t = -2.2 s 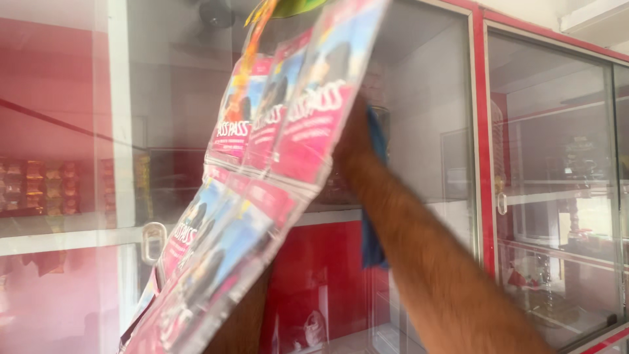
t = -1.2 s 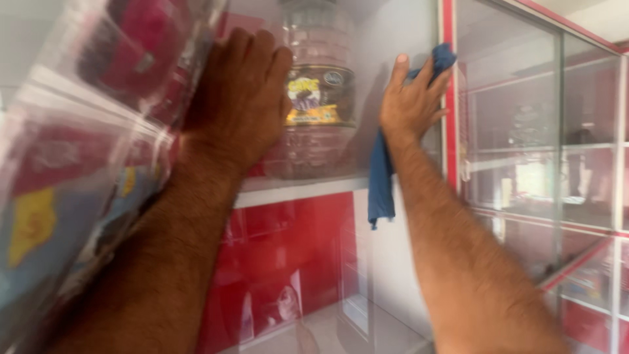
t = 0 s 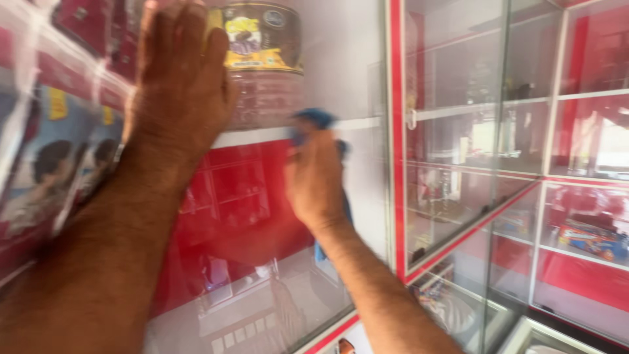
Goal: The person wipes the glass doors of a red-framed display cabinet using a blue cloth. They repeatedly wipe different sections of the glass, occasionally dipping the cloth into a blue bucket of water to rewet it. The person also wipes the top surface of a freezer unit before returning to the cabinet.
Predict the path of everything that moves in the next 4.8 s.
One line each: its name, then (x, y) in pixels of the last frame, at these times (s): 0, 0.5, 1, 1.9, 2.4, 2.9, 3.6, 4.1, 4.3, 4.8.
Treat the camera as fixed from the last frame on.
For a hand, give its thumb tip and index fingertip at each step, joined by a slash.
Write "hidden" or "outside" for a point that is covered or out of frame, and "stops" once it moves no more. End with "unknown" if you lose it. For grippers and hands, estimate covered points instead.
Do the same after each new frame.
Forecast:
blue cloth: (319, 143) (362, 238) (413, 217) outside (288, 270) (157, 177) outside outside outside outside
left hand: (220, 69)/(204, 46) (232, 94)/(211, 65) (243, 117)/(229, 87) (126, 336)/(162, 270) (98, 337)/(109, 262) (80, 308)/outside (52, 312)/outside (44, 306)/outside (37, 307)/outside (51, 305)/outside
right hand: (310, 147)/(317, 121) (381, 196)/(397, 191) (391, 175)/(400, 169) (251, 276)/(256, 262) (277, 213)/(291, 197) (77, 194)/(72, 134) outside outside outside/(195, 311) outside/(178, 320)

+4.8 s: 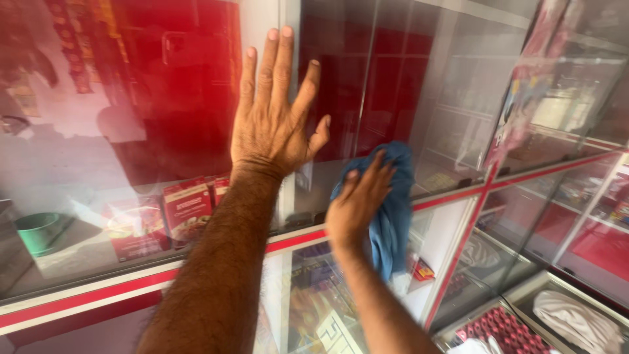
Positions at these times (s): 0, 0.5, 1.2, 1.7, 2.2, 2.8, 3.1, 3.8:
blue cloth: (389, 202) (343, 196) (206, 133) outside outside outside outside (33, 271)
left hand: (326, 115)/(311, 57) (322, 105)/(307, 49) (100, 52)/outside (84, 33)/outside (25, 9)/outside (9, 7)/outside outside outside
right hand: (342, 179)/(368, 155) (316, 216)/(328, 188) (192, 135)/(182, 83) outside outside outside outside outside

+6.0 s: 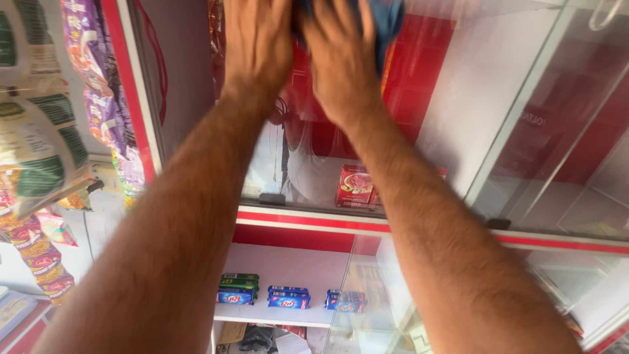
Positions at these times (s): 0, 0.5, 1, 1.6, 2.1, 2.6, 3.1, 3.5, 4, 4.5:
blue cloth: (374, 25) (340, 191) (411, 56) outside outside outside outside outside outside (395, 13)
left hand: (272, 21)/outside (289, 201)/(298, 181) (311, 81)/(320, 32) (308, 8)/outside (318, 14)/outside (322, 23)/outside (317, 8)/outside (316, 26)/outside (317, 16)/outside (310, 22)/outside
right hand: (315, 43)/(300, 13) (313, 219)/(300, 204) (378, 105)/(377, 57) outside outside outside outside outside outside outside

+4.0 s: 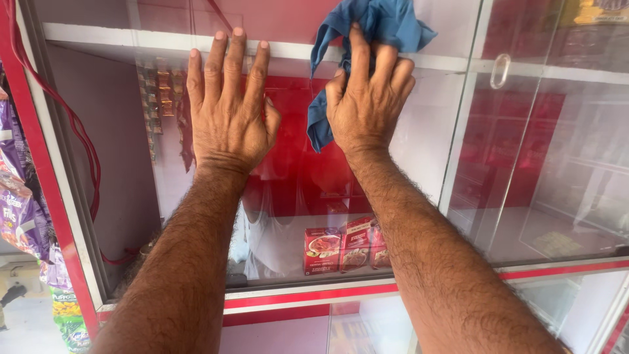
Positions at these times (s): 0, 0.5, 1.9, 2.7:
blue cloth: (364, 44) (330, 93) hidden hidden
left hand: (260, 101)/(262, 40) (254, 107)/(257, 48) (376, 104)/(376, 53) unknown

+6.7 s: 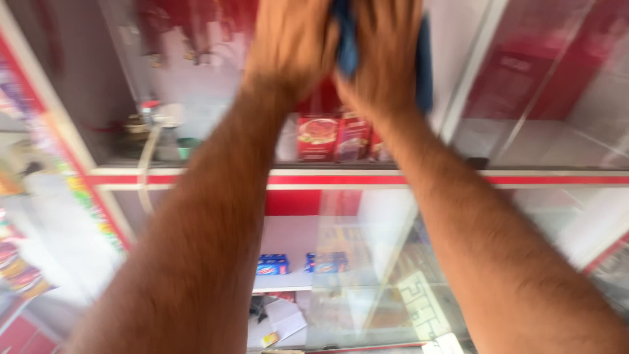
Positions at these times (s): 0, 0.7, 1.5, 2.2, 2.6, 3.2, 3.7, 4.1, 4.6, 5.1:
blue cloth: (393, 49) (163, 134) (331, 169) (334, 165) (333, 157) (345, 223) (364, 275) (389, 294) outside outside
left hand: (319, 52)/(320, 6) (239, 88)/(210, 30) (333, 169)/(334, 129) (325, 193)/(319, 151) (323, 187)/(318, 141) (334, 240)/(328, 203) (355, 268)/(353, 248) (379, 282)/(376, 263) outside outside
right hand: (317, 74)/(338, 27) (201, 150)/(191, 119) (341, 184)/(336, 151) (339, 171)/(337, 151) (343, 170)/(337, 145) (350, 238)/(353, 216) (370, 293)/(373, 242) (396, 308)/(390, 264) outside outside

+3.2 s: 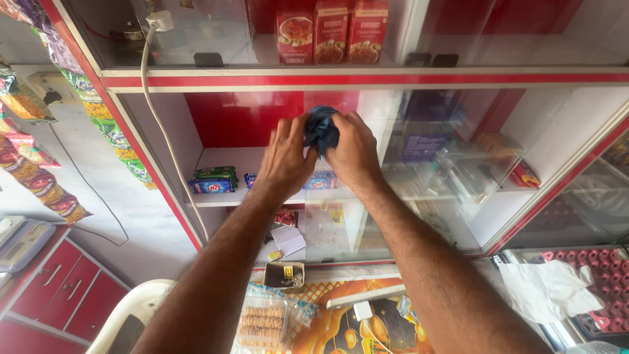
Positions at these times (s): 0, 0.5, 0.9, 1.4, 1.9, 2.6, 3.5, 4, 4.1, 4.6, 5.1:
blue cloth: (320, 130) (338, 176) (358, 187) (370, 273) outside outside hidden hidden hidden outside outside
left hand: (311, 146)/(305, 114) (329, 169)/(330, 157) (348, 176)/(349, 166) (351, 262)/(361, 232) outside outside unknown
right hand: (325, 143)/(326, 122) (341, 188)/(344, 145) (360, 194)/(359, 161) (404, 291)/(376, 239) outside outside unknown

